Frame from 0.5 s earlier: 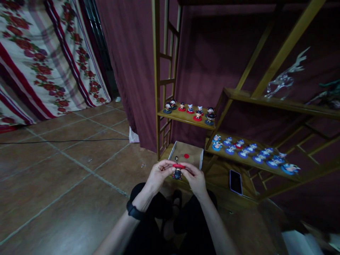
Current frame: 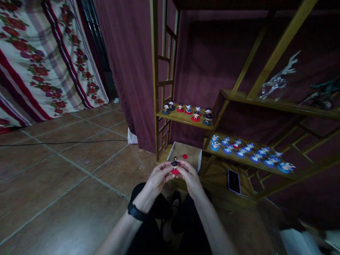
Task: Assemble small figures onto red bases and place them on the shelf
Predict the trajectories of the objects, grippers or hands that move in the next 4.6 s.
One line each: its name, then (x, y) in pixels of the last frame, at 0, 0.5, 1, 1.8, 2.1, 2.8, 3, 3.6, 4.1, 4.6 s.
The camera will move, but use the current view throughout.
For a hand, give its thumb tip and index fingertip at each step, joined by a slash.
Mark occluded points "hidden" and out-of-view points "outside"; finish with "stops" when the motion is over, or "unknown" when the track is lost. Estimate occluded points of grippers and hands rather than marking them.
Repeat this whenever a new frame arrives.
left hand: (174, 167)/(174, 166) (176, 172)/(175, 169) (177, 178)/(176, 172) (173, 176)/(173, 171) (172, 171)/(173, 168) (169, 166)/(170, 164) stops
right hand: (179, 168)/(177, 162) (180, 170)/(178, 165) (180, 176)/(180, 169) (172, 174)/(174, 169) (172, 170)/(173, 166) (170, 164)/(170, 163) (169, 164)/(170, 163) (173, 165)/(172, 162) (172, 166)/(171, 164) (173, 167)/(172, 163)

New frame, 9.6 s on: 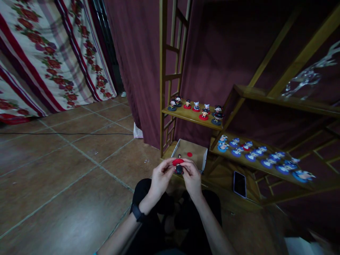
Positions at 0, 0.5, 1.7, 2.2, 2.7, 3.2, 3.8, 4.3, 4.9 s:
black-haired figurine on red base: (178, 166) (179, 168) (176, 167) (177, 167) (177, 168) (177, 166) (173, 163) (170, 161) (169, 161)
left hand: (176, 168)/(176, 161) (178, 171)/(177, 162) (178, 168)/(178, 165) (177, 169)/(179, 166) (178, 169)/(179, 166) (175, 168)/(177, 165) (173, 165)/(173, 163) (168, 162)/(165, 161) (170, 162)/(171, 159)
right hand: (183, 169)/(181, 166) (185, 171)/(185, 168) (179, 167)/(179, 166) (179, 167)/(180, 167) (180, 168)/(180, 168) (180, 167)/(179, 166) (175, 165)/(176, 162) (174, 159)/(173, 157) (173, 161)/(176, 159)

